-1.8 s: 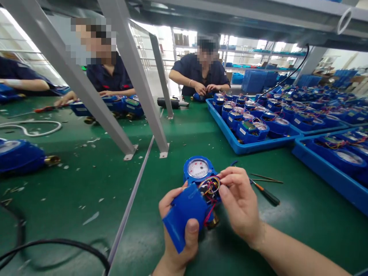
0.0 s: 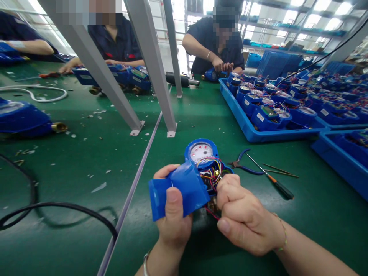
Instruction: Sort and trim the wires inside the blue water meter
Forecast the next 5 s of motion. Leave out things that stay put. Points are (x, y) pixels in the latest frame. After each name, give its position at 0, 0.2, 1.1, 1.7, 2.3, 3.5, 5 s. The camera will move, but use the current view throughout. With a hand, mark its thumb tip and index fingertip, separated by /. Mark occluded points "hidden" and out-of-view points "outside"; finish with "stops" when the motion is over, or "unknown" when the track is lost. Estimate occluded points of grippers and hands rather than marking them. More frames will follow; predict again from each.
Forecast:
blue water meter: (194, 178) (194, 178) (198, 177) (200, 171) (200, 173) (210, 168) (206, 167)
left hand: (174, 190)/(177, 172) (165, 186)/(176, 169) (171, 185)/(181, 171) (158, 177)/(178, 164) (175, 176)/(179, 165) (225, 207)/(219, 191) (214, 205)/(209, 193)
right hand: (220, 225)/(237, 231) (221, 222)/(235, 229) (210, 207)/(211, 214) (221, 208)/(218, 210) (217, 208)/(216, 215) (224, 197)/(222, 205) (223, 200)/(220, 207)

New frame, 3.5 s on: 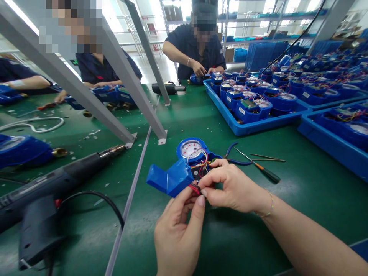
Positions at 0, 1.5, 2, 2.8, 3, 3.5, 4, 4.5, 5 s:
left hand: (204, 200)/(199, 187) (197, 200)/(191, 190) (195, 200)/(191, 191) (196, 203)/(191, 186) (196, 205)/(191, 187) (197, 207)/(194, 188) (199, 206)/(195, 186) stops
right hand: (203, 192)/(201, 198) (202, 195)/(202, 201) (202, 189)/(202, 196) (201, 196)/(198, 198) (198, 191)/(194, 199) (197, 192)/(195, 200) (209, 196)/(206, 205) (200, 188)/(196, 194) (199, 189)/(195, 198)

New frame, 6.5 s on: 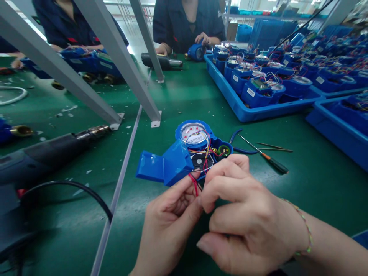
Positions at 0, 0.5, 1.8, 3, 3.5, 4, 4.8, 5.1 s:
left hand: (205, 199)/(201, 174) (206, 200)/(202, 173) (205, 201)/(202, 175) (205, 202)/(207, 187) (198, 197)/(203, 175) (198, 196)/(201, 178) (195, 193)/(194, 180) (194, 188)/(196, 182)
right hand: (203, 234)/(224, 242) (205, 186)/(206, 190) (206, 180)/(201, 192) (203, 185)/(199, 188) (204, 184)/(200, 196) (204, 183)/(199, 194) (204, 182)/(201, 195) (200, 189)/(197, 188)

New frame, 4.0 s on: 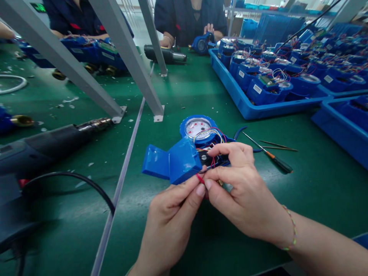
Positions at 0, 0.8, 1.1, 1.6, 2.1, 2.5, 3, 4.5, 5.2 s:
left hand: (203, 191)/(207, 173) (200, 188)/(199, 175) (199, 182)/(201, 177) (197, 181)/(200, 183) (193, 193)/(195, 191) (190, 190)/(192, 191) (198, 192)/(205, 191) (198, 185)/(197, 179) (199, 183)/(201, 179)
right hand: (210, 178)/(205, 189) (210, 177)/(207, 190) (206, 184)/(202, 182) (206, 199)/(193, 198) (201, 194)/(204, 196) (212, 177)/(210, 186) (210, 180)/(209, 191) (209, 176)/(210, 188) (207, 180)/(199, 181)

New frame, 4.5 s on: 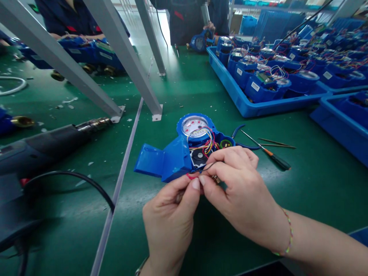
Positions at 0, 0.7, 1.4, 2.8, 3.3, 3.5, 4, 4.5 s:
left hand: (195, 183)/(195, 177) (195, 180)/(198, 176) (196, 186)/(198, 172) (206, 189)/(208, 191) (186, 179)/(185, 163) (185, 180)/(186, 163) (196, 188)/(192, 169) (195, 186)/(194, 168)
right hand: (205, 174)/(206, 185) (203, 177)/(195, 178) (200, 180)/(193, 182) (205, 175)/(203, 190) (199, 193)/(194, 210) (200, 187)/(195, 194) (199, 178)/(192, 184) (199, 178)/(193, 182)

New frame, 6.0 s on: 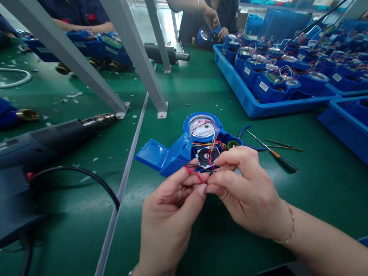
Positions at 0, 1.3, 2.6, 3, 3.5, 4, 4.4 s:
left hand: (204, 188)/(194, 166) (211, 196)/(206, 171) (203, 194)/(206, 193) (202, 196)/(207, 193) (202, 193)/(206, 192) (203, 196)/(210, 185) (203, 198)/(210, 184)
right hand: (213, 183)/(212, 190) (231, 169)/(225, 170) (217, 201)/(204, 195) (214, 188)/(204, 189) (214, 197)/(204, 189) (218, 184)/(210, 184) (208, 197)/(201, 183)

